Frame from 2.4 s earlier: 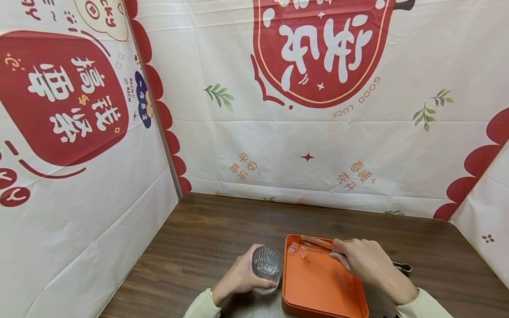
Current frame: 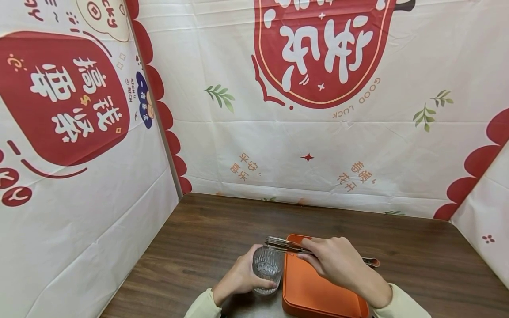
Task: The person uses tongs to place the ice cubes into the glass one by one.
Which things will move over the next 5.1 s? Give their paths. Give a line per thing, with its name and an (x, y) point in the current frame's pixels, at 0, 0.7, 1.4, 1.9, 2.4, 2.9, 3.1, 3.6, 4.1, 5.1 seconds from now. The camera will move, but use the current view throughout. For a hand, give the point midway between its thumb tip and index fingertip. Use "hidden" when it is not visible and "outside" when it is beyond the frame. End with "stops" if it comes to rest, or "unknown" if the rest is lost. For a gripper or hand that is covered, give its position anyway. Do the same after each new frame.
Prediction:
metal tongs: (302, 249) (300, 252) (302, 254) (314, 255) (326, 255) (334, 254) (334, 254) (333, 257) (329, 257) (327, 257)
right hand: (311, 256) (307, 258) (307, 257) (318, 256) (331, 255) (340, 254) (341, 255) (338, 257) (335, 260) (336, 265)

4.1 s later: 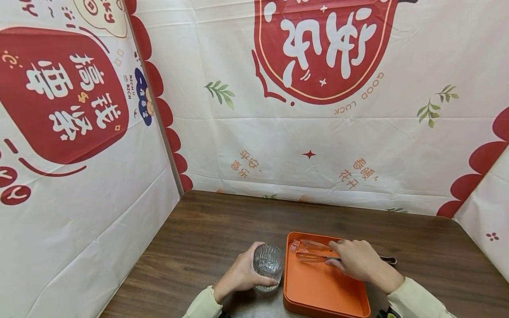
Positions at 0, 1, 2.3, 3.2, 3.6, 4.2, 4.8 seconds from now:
metal tongs: (330, 255) (328, 255) (329, 256) (332, 246) (333, 241) (328, 239) (319, 241)
small clear ice cube: (305, 252) (304, 252) (304, 251) (304, 239) (302, 233) (296, 230) (285, 233)
right hand: (336, 258) (337, 263) (336, 264) (342, 255) (344, 251) (336, 246) (329, 249)

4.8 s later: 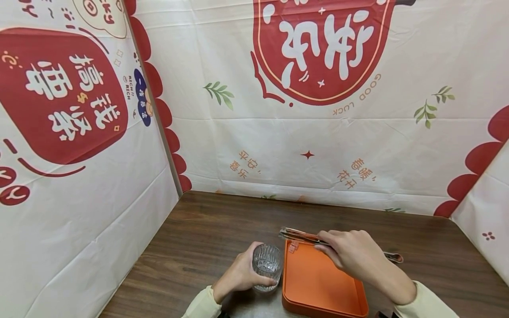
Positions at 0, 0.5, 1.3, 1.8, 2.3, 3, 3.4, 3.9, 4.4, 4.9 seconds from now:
metal tongs: (318, 240) (311, 243) (305, 246) (303, 247) (307, 246) (330, 242) (339, 246) (342, 251) (344, 256) (343, 258)
small clear ice cube: (284, 233) (278, 236) (272, 240) (271, 241) hidden hidden hidden hidden hidden hidden
right hand: (328, 248) (320, 251) (312, 253) (311, 254) (315, 252) (334, 244) (341, 245) (347, 251) (351, 257) (351, 262)

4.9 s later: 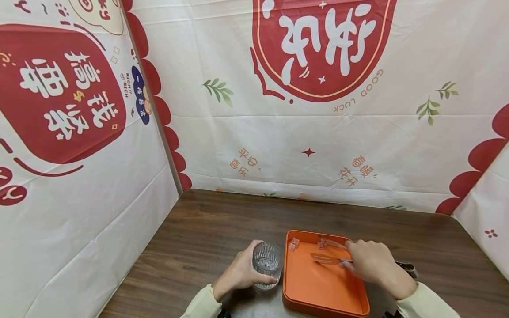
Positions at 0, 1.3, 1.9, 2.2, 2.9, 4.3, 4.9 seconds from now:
metal tongs: (344, 256) (339, 252) (337, 251) stops
small clear ice cube: (321, 245) (317, 246) (316, 246) (316, 245) (315, 245) (313, 245) (310, 241)

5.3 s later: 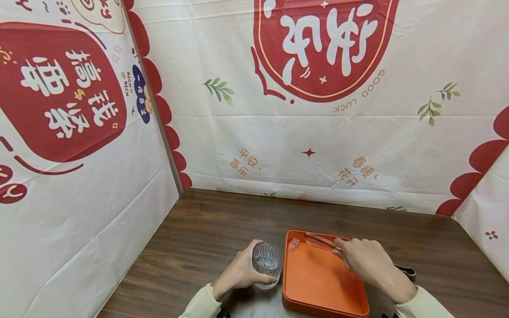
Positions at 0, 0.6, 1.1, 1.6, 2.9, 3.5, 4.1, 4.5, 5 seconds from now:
metal tongs: (336, 246) (337, 242) (334, 241) (331, 238) (304, 244) (302, 244) (301, 246) (303, 246) (314, 247)
small clear ice cube: (310, 237) (310, 233) (306, 230) (302, 226) (272, 233) (270, 234) (270, 235) hidden hidden
right hand: (346, 254) (348, 250) (346, 249) (343, 246) (314, 251) (311, 251) (310, 253) (310, 250) (317, 247)

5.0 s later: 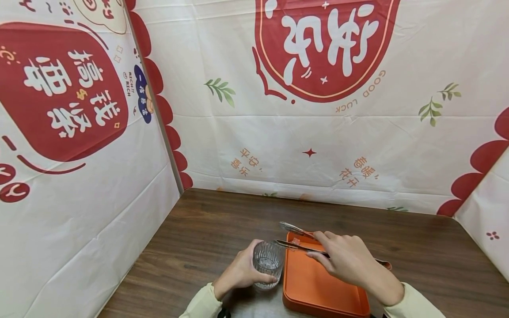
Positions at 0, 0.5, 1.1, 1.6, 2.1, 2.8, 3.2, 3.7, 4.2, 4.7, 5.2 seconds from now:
metal tongs: (315, 247) (321, 248) (324, 248) (327, 250) (326, 253) (322, 255) (322, 256) (322, 256) (321, 255) stops
small clear ice cube: (293, 246) (293, 246) (293, 246) (293, 246) (293, 246) (293, 246) (293, 246) (293, 246) (292, 252) (291, 258) (292, 260)
right hand: (318, 246) (323, 247) (328, 247) (333, 250) (331, 252) (325, 254) (326, 257) (326, 256) (327, 259) (327, 262) (326, 264)

